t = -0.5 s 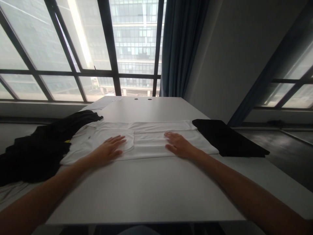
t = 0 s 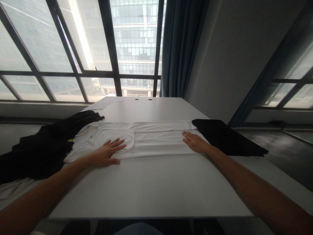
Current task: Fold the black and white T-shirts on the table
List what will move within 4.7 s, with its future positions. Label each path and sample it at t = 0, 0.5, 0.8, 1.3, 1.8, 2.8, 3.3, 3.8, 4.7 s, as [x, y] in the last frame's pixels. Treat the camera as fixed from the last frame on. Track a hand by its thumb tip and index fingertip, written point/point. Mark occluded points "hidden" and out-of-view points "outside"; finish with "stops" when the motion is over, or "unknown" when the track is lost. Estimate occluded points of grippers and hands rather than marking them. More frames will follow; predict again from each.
white T-shirt: [142, 139] [140, 139] [141, 141] [139, 145] [140, 144] [168, 139] [166, 141] [152, 135] [158, 136]
left hand: [120, 161]/[126, 145] [119, 153]/[124, 152] [111, 150]/[119, 150] [91, 144]/[85, 141] [97, 139]/[93, 137] [142, 121]/[138, 117] [135, 121]/[136, 117] [132, 112]/[131, 108] [148, 157]/[147, 156]
right hand: [183, 139]/[181, 134] [185, 137]/[184, 136] [180, 126]/[180, 124] [174, 129]/[175, 129] [175, 129]/[178, 128] [192, 139]/[202, 144] [179, 135]/[178, 129] [170, 134]/[167, 131] [181, 137]/[182, 136]

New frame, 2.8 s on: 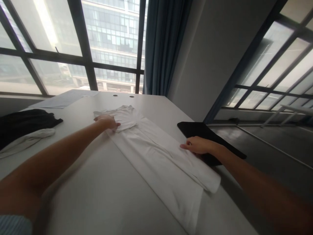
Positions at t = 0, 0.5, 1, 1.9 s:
white T-shirt: [152, 147] [150, 147] [133, 141] [139, 148]
left hand: [121, 124]/[116, 118] [112, 124]/[113, 118] [108, 112]/[107, 107] [123, 186]/[123, 180]
right hand: [179, 147]/[188, 151] [164, 141]/[162, 133] [154, 142]/[151, 137] [166, 145]/[167, 143]

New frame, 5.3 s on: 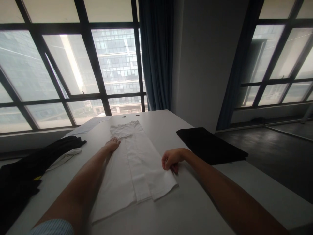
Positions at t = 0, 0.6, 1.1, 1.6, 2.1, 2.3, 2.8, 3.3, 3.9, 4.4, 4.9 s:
white T-shirt: [134, 163] [136, 163] [136, 162] [135, 164] [127, 168] [125, 168] [128, 152] [127, 151] [127, 153] [132, 167] [131, 166]
left hand: [121, 141]/[118, 139] [124, 175]/[129, 162] [120, 203]/[129, 175] [106, 193]/[114, 186] [94, 192]/[100, 189] [87, 195]/[94, 189] [105, 158]/[105, 156] [103, 167]/[103, 157] [104, 177]/[104, 168] [107, 166]/[106, 159] [104, 159]/[102, 159]
right hand: [166, 173]/[166, 170] [166, 172]/[166, 169] [163, 158]/[157, 153] [159, 164]/[157, 162] [156, 170]/[157, 171] [156, 174]/[159, 174] [150, 150]/[153, 145] [152, 156]/[150, 149] [156, 161]/[151, 153] [152, 156]/[153, 147] [150, 150]/[151, 147]

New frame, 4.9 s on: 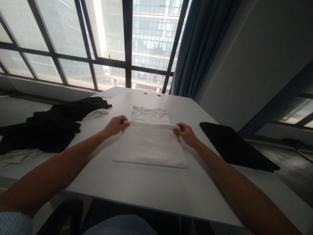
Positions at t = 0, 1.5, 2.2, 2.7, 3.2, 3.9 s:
white T-shirt: [151, 138] [149, 134] [150, 138] [153, 140] [150, 131] [150, 129]
left hand: [129, 124]/[127, 124] [147, 162]/[156, 149] [122, 140]/[127, 138] [129, 136]/[131, 138] unknown
right hand: [172, 130]/[173, 129] [154, 150]/[152, 139] [178, 143]/[171, 139] [176, 144]/[173, 145] [170, 132]/[173, 127] [171, 133]/[168, 127]

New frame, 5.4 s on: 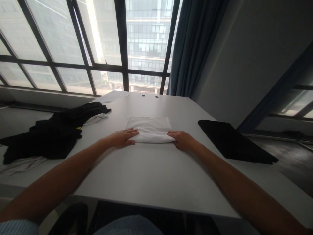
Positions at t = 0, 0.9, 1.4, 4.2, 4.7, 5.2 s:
white T-shirt: [149, 130] [149, 143] [150, 140] hidden hidden [244, 148]
left hand: [135, 142]/[139, 133] [144, 133]/[142, 127] [128, 129]/[125, 125] [127, 131]/[126, 127] [112, 124]/[107, 119] [81, 123]/[71, 121]
right hand: [175, 142]/[165, 135] [151, 132]/[152, 126] [164, 127]/[167, 126] unknown

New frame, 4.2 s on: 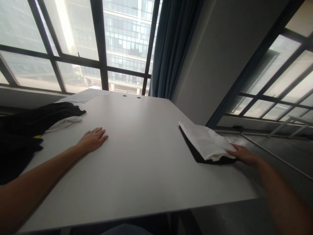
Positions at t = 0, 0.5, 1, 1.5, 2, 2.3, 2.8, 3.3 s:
black T-shirt with grey logo: [44, 116] [44, 116] [24, 122] [33, 118] [44, 119] [52, 119] [68, 136] [97, 146]
left hand: [106, 135]/[104, 130] [87, 129]/[80, 122] [41, 130]/[24, 128] [22, 114]/[20, 112] unknown

